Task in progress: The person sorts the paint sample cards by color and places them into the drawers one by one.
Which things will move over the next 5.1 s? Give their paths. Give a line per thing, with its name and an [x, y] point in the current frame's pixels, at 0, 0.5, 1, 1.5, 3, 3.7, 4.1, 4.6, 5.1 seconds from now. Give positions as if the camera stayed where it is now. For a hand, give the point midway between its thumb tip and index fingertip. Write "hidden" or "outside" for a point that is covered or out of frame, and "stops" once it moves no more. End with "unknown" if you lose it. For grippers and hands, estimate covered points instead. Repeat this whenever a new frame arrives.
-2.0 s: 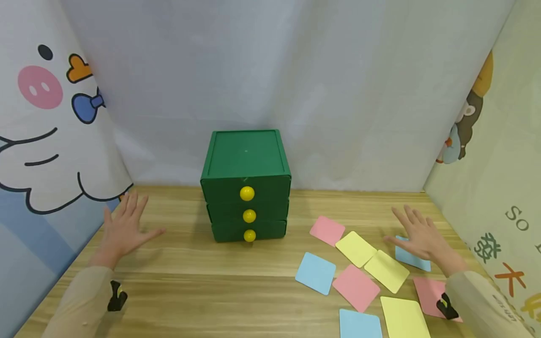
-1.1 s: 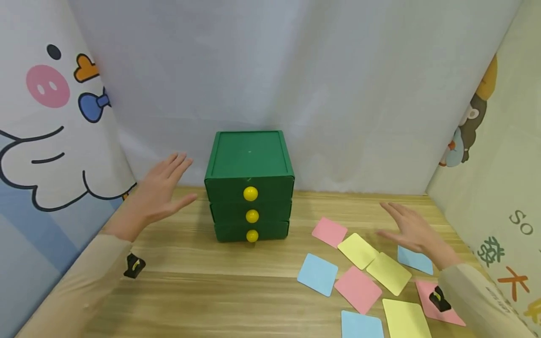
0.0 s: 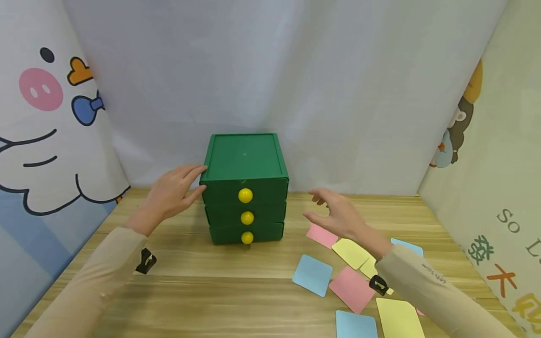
green top drawer with yellow knob: [245, 192] [245, 192] [245, 192] [245, 192] [246, 211] stops
right hand: [301, 202] [258, 199] [244, 195] [243, 195] [244, 219] [245, 225] [268, 224] [326, 225] [348, 242]

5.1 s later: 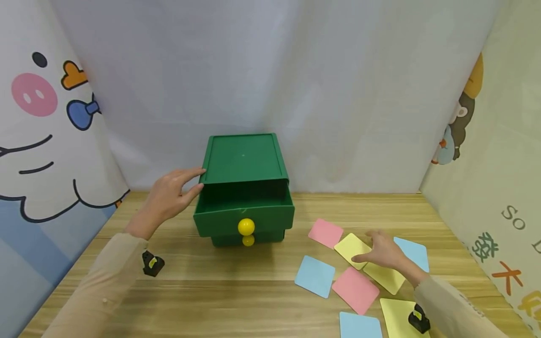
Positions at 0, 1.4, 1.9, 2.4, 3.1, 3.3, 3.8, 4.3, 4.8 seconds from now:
yellow paint sample card: [353, 251] [358, 235] [351, 200] [325, 173] [275, 178] [272, 176] [268, 196] [267, 203] [267, 203]
right hand: [350, 242] [364, 222] [357, 187] [333, 160] [285, 159] [281, 160] [276, 181] [277, 182] [301, 179]

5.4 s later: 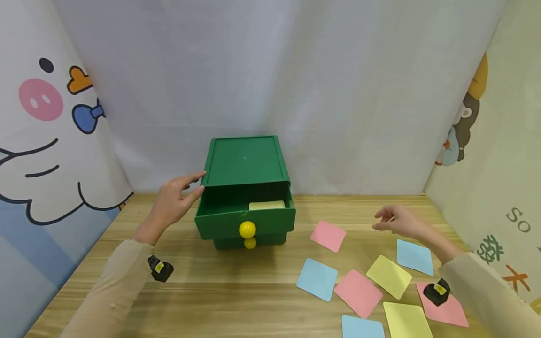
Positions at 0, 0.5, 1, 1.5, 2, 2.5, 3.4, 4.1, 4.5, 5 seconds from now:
yellow paint sample card: [389, 276] [389, 276] [388, 277] [388, 278] [388, 257] [367, 204] [270, 172] [242, 202] [240, 203] [235, 207]
right hand: [363, 220] [378, 257] [379, 266] [382, 265] [385, 241] [365, 191] [273, 158] [246, 191] [242, 190] [257, 181]

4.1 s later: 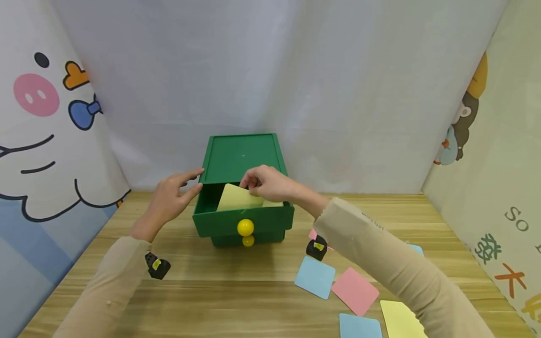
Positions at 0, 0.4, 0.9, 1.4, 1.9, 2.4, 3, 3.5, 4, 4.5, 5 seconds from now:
yellow paint sample card: [403, 321] [403, 321] [403, 321] [403, 321] [403, 321] [403, 321] [408, 324] [409, 321] [391, 269] [342, 216] [288, 176]
right hand: [244, 189] [241, 188] [255, 179] [325, 196] [368, 256] [386, 301] [392, 313] [398, 290] [384, 242] [340, 193] [293, 156]

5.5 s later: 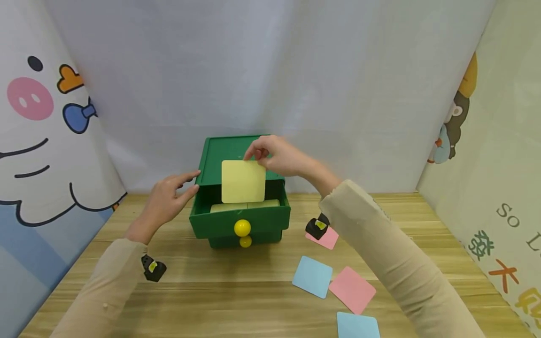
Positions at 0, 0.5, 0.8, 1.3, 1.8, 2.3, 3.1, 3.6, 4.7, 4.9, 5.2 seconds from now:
green top drawer with yellow knob: [241, 217] [241, 217] [241, 217] [241, 217] [241, 217] [241, 217] [240, 217] [241, 215] [242, 202] stops
yellow paint sample card: [243, 181] [226, 198] [223, 204] [221, 206] [226, 207] [226, 207] [226, 207] [226, 207] hidden hidden hidden
right hand: [252, 162] [236, 180] [231, 189] [230, 192] [235, 180] [248, 199] [242, 227] [239, 222] [240, 204] stops

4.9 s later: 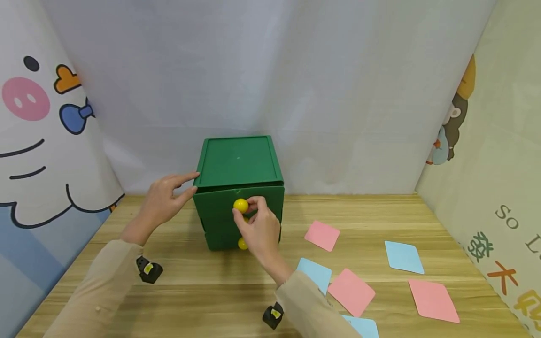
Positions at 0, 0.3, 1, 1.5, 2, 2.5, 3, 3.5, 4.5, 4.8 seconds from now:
green middle drawer with yellow knob: [242, 222] [242, 222] [242, 222] [242, 222] [242, 222] [242, 219] [242, 225] [243, 234] [243, 250] [243, 251]
right hand: [239, 204] [239, 203] [238, 198] [243, 204] [243, 217] [241, 219] [240, 227] [241, 241] [242, 265] [242, 265]

